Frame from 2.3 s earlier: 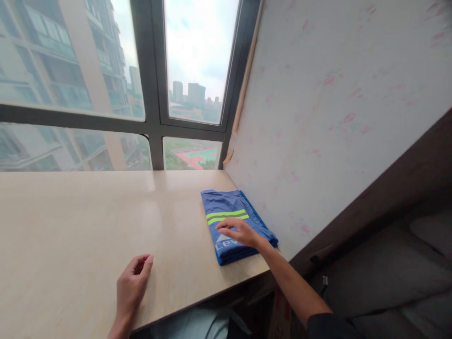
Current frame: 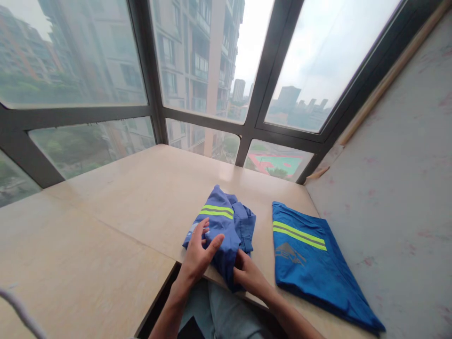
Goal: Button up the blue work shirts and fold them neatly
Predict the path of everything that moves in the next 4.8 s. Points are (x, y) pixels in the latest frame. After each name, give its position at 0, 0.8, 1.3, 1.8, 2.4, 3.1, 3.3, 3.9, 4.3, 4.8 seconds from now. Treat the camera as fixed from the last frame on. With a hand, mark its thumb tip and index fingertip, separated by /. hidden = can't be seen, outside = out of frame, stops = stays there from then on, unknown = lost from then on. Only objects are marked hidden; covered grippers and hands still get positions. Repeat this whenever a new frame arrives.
purple-blue work shirt with neon stripes: (225, 229) (204, 236) (222, 224) (239, 201) (242, 207) (242, 210) (243, 211) (244, 210) (243, 211) (241, 212)
left hand: (220, 237)/(209, 220) (139, 241)/(153, 233) (210, 245)/(193, 234) (207, 215)/(221, 218) (232, 251)/(232, 249) (226, 249)/(230, 245) (222, 244)/(227, 239) (232, 244)/(236, 238) (232, 243)/(237, 240) (248, 259)/(258, 261)
right hand: (224, 266)/(221, 256) (232, 232)/(237, 216) (249, 199)/(245, 195) (231, 250)/(217, 239) (239, 249)/(236, 242) (239, 247)/(234, 241) (238, 242)/(233, 237) (243, 239)/(240, 234) (243, 238)/(240, 236) (242, 246)/(240, 248)

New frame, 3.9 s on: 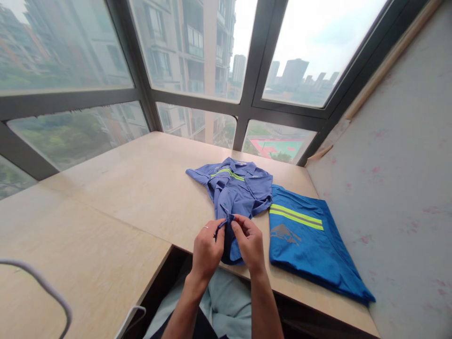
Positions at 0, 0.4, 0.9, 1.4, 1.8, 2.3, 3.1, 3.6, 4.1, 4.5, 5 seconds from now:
purple-blue work shirt with neon stripes: (234, 193) (233, 194) (232, 196) (231, 206) (231, 206) (231, 204) (231, 208) (230, 210) (230, 210) (231, 215) (230, 220)
left hand: (223, 228)/(228, 221) (222, 227)/(228, 224) (238, 241)/(248, 243) (190, 231)/(194, 224) (225, 227)/(222, 215) (234, 226)/(238, 228) (228, 226)/(233, 230) (229, 228)/(233, 235) (233, 231)/(234, 225) (228, 231)/(236, 230) (203, 236)/(214, 222)
right hand: (233, 223)/(231, 217) (234, 222)/(232, 219) (234, 229)/(233, 231) (260, 226)/(259, 221) (262, 225)/(261, 221) (242, 228)/(233, 218) (240, 228)/(236, 225) (241, 228)/(236, 228) (240, 229)/(237, 229) (252, 222)/(250, 221) (266, 230)/(264, 227)

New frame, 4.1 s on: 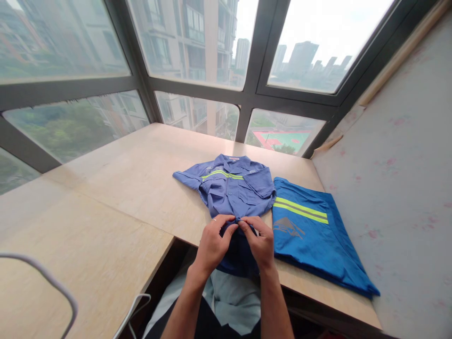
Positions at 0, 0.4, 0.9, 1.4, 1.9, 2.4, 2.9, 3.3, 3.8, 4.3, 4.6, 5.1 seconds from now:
purple-blue work shirt with neon stripes: (232, 203) (233, 208) (232, 212) (231, 209) (229, 211) (230, 212) (229, 217) (230, 219) (230, 222) (231, 225) stops
left hand: (235, 225)/(236, 219) (229, 224)/(238, 223) (205, 228)/(215, 215) (227, 222)/(232, 222) (230, 223)/(235, 222) (229, 221)/(235, 222) (199, 212)/(201, 209) (229, 220)/(227, 202) (227, 217)/(231, 217) (233, 221)/(239, 221) stops
right hand: (242, 222)/(239, 222) (255, 216)/(253, 215) (269, 223)/(267, 220) (239, 226)/(228, 219) (237, 223)/(233, 219) (242, 220)/(236, 223) (268, 214)/(264, 215) (253, 228)/(250, 233) (268, 219)/(267, 214) (244, 223)/(237, 216) (250, 221)/(243, 218) (249, 220)/(244, 218)

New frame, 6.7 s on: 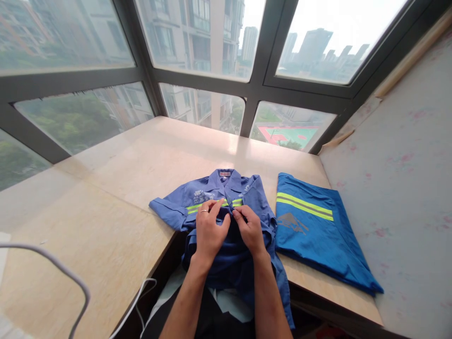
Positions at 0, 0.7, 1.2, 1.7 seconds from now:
left hand: (226, 213)/(224, 202) (235, 216)/(236, 209) (229, 214)/(235, 213) (204, 205)/(198, 200)
right hand: (236, 211)/(232, 213) (241, 213)/(238, 218) (247, 212)/(245, 218) (277, 212)/(275, 212)

